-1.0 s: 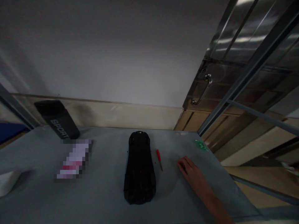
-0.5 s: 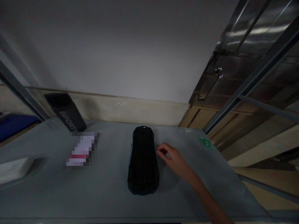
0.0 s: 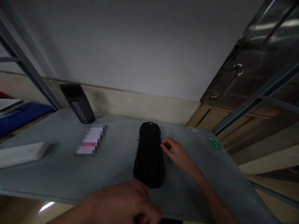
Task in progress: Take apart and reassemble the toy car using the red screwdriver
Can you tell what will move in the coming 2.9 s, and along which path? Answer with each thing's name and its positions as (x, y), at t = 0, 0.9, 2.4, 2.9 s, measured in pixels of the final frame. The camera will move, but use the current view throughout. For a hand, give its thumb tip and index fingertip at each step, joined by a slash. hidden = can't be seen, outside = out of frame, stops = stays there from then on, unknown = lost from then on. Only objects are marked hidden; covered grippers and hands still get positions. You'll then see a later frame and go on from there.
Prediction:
left hand: outside/(140, 217) (138, 128)/(131, 136) (130, 137)/(132, 135) (138, 132)/(140, 128)
right hand: (161, 145)/(162, 148) (160, 142)/(163, 146) (139, 142)/(139, 144) (140, 143)/(139, 143)

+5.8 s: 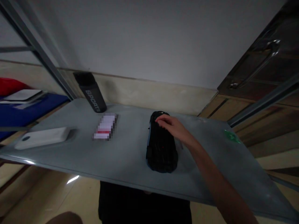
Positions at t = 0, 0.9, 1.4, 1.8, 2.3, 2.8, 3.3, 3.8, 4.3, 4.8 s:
red screwdriver: (180, 137) (180, 137) (179, 132) (181, 123) (185, 122) (182, 123) (180, 123) (180, 125) (178, 122) (174, 121)
right hand: (158, 122)/(155, 123) (176, 133)/(173, 130) (176, 130)/(173, 129) (180, 122)/(179, 118) (186, 120)/(187, 116) (181, 123)/(181, 118) (180, 124)/(179, 120) (179, 125)/(178, 122) (172, 122)/(169, 123) (172, 121)/(170, 125)

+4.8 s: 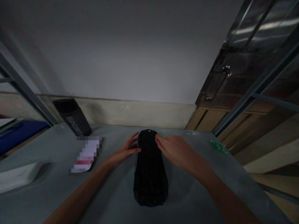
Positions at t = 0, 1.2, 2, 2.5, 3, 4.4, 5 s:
right hand: (158, 142)/(157, 145) (160, 143)/(159, 145) (162, 145)/(161, 146) (162, 145)/(161, 146) (162, 146)/(161, 146) stops

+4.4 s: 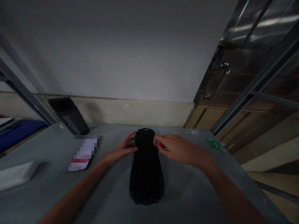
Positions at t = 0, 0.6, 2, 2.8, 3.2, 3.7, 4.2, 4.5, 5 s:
red screwdriver: (159, 144) (158, 143) (159, 140) (135, 142) stops
right hand: (158, 147)/(157, 148) (158, 146)/(156, 147) (155, 141)/(157, 143) (132, 145)/(132, 145) (133, 143)/(132, 142) (133, 145)/(131, 143) stops

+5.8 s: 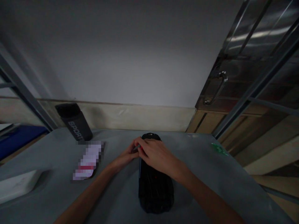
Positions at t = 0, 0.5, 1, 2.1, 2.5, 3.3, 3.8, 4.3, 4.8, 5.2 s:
red screwdriver: (142, 147) (176, 158) (171, 158) stops
left hand: (143, 155)/(144, 140) (143, 153)/(144, 137) (135, 148)/(137, 143) (138, 151)/(140, 151) stops
right hand: (138, 148)/(136, 147) (172, 144)/(172, 152) (169, 148)/(167, 150) (169, 149)/(167, 151) (169, 149)/(167, 151) (169, 150)/(168, 151) (169, 150)/(168, 151) (169, 150)/(168, 151) (168, 151)/(167, 152) (170, 155)/(167, 153)

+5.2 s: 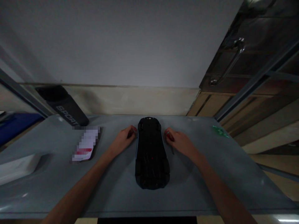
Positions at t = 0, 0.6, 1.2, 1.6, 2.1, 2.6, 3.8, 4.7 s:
red screwdriver: (171, 142) (169, 130) (168, 131) (166, 129) (164, 127) (168, 130) stops
left hand: (135, 134)/(137, 133) (137, 131)/(136, 121) (142, 136)/(139, 123) stops
right hand: (167, 138)/(165, 136) (168, 130)/(166, 126) (168, 132)/(168, 127) (165, 129)/(161, 127) (162, 127)/(158, 127) (164, 129)/(159, 126) (165, 130)/(159, 126) (165, 130)/(159, 128)

